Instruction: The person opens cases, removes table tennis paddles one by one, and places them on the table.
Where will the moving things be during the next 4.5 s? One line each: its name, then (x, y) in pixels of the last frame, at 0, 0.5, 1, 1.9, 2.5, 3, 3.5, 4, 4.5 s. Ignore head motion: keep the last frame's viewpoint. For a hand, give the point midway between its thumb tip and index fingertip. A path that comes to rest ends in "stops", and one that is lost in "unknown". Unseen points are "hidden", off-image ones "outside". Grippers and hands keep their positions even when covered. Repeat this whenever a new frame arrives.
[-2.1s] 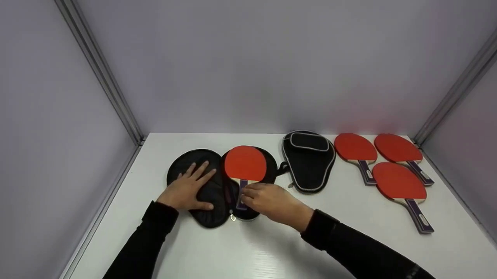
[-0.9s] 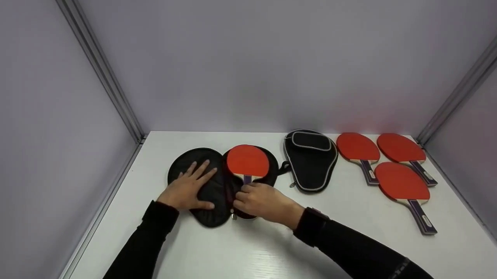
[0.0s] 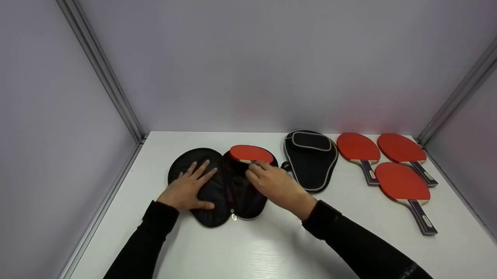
red table tennis paddle: (252, 157) (257, 153) (263, 152) (305, 152) (329, 159) (348, 166) (360, 177) (359, 181) (354, 181)
right hand: (256, 173) (270, 160) (281, 163) (326, 170) (349, 181) (368, 192) (381, 202) (376, 206) (364, 211)

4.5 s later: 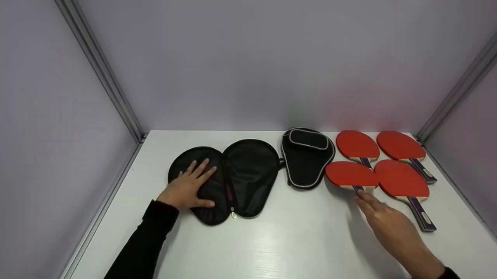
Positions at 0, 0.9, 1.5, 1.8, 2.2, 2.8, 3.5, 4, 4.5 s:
red table tennis paddle: (353, 178) (345, 185) stops
right hand: (363, 208) (343, 221) (322, 212) (301, 206) (275, 203) (265, 207) stops

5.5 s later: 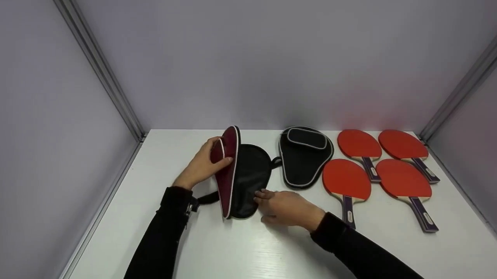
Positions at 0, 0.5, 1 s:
left hand: (227, 147) (238, 152) (245, 167)

